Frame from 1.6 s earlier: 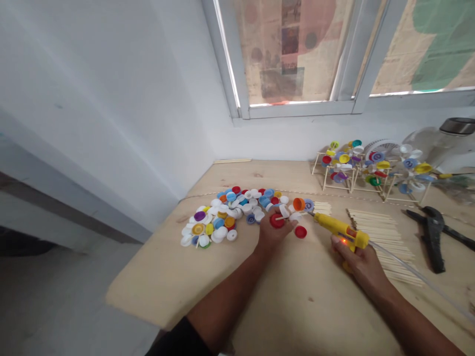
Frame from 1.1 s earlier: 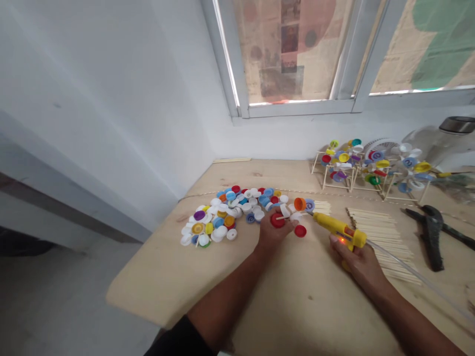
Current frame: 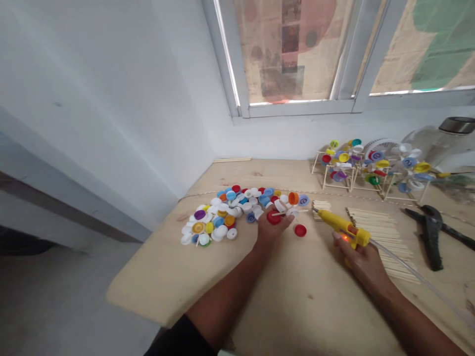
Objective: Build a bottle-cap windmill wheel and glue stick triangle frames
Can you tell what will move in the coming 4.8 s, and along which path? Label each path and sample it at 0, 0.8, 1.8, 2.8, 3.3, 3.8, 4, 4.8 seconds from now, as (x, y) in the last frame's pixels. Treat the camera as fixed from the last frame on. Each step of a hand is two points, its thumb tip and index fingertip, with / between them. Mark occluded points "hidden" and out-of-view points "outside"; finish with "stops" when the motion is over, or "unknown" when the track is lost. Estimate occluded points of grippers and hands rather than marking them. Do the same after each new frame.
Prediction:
yellow hot glue gun: (345, 227) (342, 229) (338, 233) (436, 210) outside (453, 251) (457, 253) (451, 258)
right hand: (334, 235)/(336, 243) (332, 237)/(332, 242) (329, 240)/(332, 241) (404, 223)/(390, 215) outside outside/(461, 256) outside/(462, 257) (445, 249)/(437, 231)

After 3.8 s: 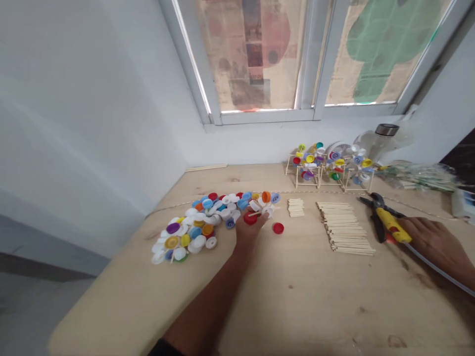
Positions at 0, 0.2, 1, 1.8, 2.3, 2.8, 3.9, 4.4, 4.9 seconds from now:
bottle-cap windmill wheel: (263, 208) (263, 207) (262, 206) (259, 204) (266, 207) (271, 213) stops
red bottle cap: (278, 227) (278, 227) (278, 227) (282, 218) (288, 210) (287, 212) stops
right hand: (408, 235)/(397, 227) (412, 237)/(398, 228) (382, 223)/(379, 210) (281, 222)/(282, 220) (291, 212)/(290, 210) (291, 213)/(287, 214) (286, 220)/(284, 219) (287, 222)/(285, 218) (287, 223)/(285, 220)

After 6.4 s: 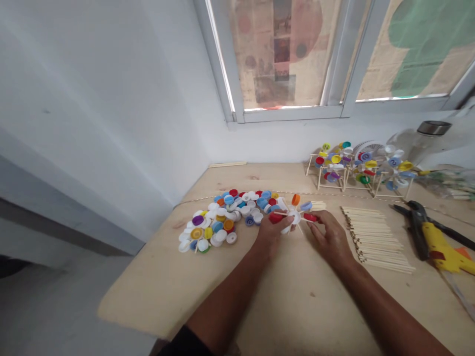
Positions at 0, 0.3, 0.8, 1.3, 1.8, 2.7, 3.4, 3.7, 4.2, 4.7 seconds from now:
bottle-cap windmill wheel: (295, 215) (295, 215) (297, 216) (296, 216) (295, 216) (270, 203) (269, 201) (272, 202) (275, 204) (278, 205)
red bottle cap: (310, 217) (312, 215) (314, 210) (310, 205) (306, 205) (278, 188) (276, 186) (280, 188) (282, 189) (286, 191)
white bottle cap: hidden hidden hidden hidden hidden (290, 210) (290, 210) (290, 210) (295, 228) (304, 218)
left hand: (294, 218)/(288, 215) (296, 219)/(292, 216) (299, 222)/(295, 221) (297, 223)/(294, 217) (296, 221)/(291, 217) (275, 206)/(268, 203) (273, 205)/(266, 203) (278, 207)/(270, 205) (279, 207)/(272, 207) (282, 211)/(276, 208)
right hand: (310, 224)/(307, 216) (313, 222)/(310, 212) (315, 218)/(316, 203) (309, 223)/(305, 224) (310, 223)/(306, 225) (307, 227)/(303, 225) (294, 231)/(288, 223) (291, 226)/(287, 221) (296, 232)/(294, 226) (304, 224)/(304, 215)

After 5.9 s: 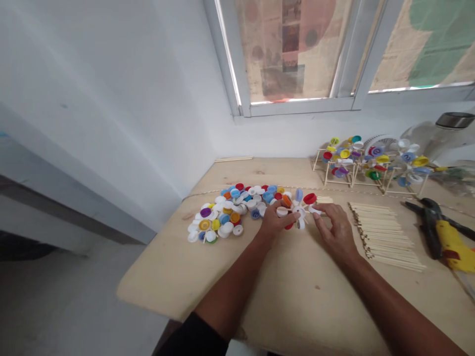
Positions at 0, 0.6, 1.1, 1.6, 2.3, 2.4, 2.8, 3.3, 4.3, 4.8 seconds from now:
bottle-cap windmill wheel: (298, 207) (261, 190) (266, 192) (272, 195) (293, 206) (296, 207) stops
red bottle cap: (310, 199) (266, 174) (272, 176) (280, 179) (300, 188) (304, 190) (302, 194) (298, 197) (303, 197) (299, 194)
white bottle cap: (316, 211) (306, 217) hidden hidden (301, 226) stops
yellow bottle cap: (284, 217) (284, 217) (284, 217) (289, 239) (309, 260) stops
left hand: (302, 215)/(295, 211) (265, 191)/(260, 190) (270, 194)/(265, 194) (275, 197)/(270, 195) (294, 210)/(289, 206) (296, 212)/(292, 208) (301, 215)/(299, 210) (304, 219)/(298, 214) (305, 217)/(299, 216) (302, 214)/(296, 214)
right hand: (316, 216)/(313, 210) (307, 223)/(305, 218) (295, 229)/(291, 220) (293, 247)/(290, 247) (312, 229)/(311, 214) (308, 229)/(308, 213) (314, 227)/(313, 219) (316, 226)/(313, 218) unknown

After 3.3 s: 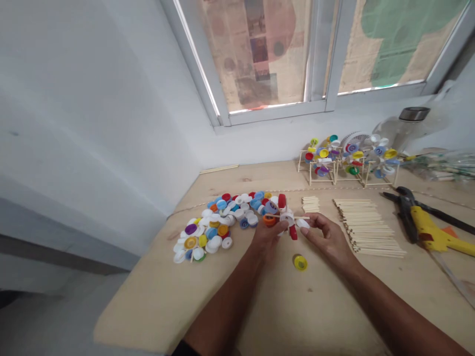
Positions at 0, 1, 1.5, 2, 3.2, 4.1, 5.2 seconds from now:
yellow hot glue gun: (427, 229) (427, 229) (427, 229) hidden (326, 213) (330, 222) (331, 221)
bottle-cap windmill wheel: (286, 216) (287, 215) (284, 214) (283, 213) (273, 209) (278, 212) (278, 212)
left hand: (289, 223)/(284, 218) (291, 221)/(286, 220) (287, 218)/(283, 218) (286, 218)/(281, 217) (282, 214)/(275, 212) (284, 218)/(277, 216) (285, 217)/(277, 215)

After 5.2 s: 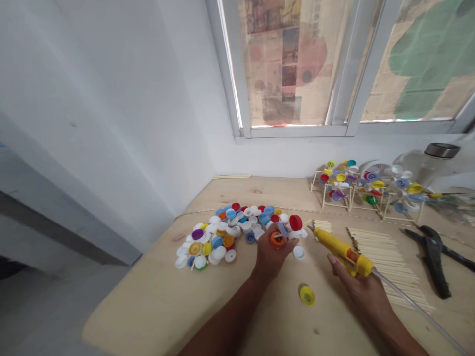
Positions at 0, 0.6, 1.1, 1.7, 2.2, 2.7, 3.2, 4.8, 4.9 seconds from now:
yellow hot glue gun: (345, 253) (345, 254) (343, 254) (347, 254) (346, 254) (346, 251) (469, 257) hidden (456, 275)
bottle-cap windmill wheel: (289, 233) (291, 234) (291, 234) (289, 233) (290, 233) (286, 229) (283, 227) stops
red bottle cap: (295, 222) (297, 223) (297, 223) (295, 221) (296, 221) (289, 217) (285, 213) stops
left hand: (296, 240)/(288, 237) (297, 241)/(289, 238) (298, 242)/(290, 237) (297, 240)/(289, 237) (297, 240)/(290, 236) (294, 236)/(285, 236) (292, 235)/(283, 233) stops
right hand: (332, 258)/(335, 266) (330, 259)/(335, 267) (328, 262)/(333, 268) (331, 259)/(335, 267) (331, 259)/(334, 266) (332, 256)/(336, 267) (449, 262)/(453, 265) (393, 256)/(388, 247) (353, 262)/(346, 253)

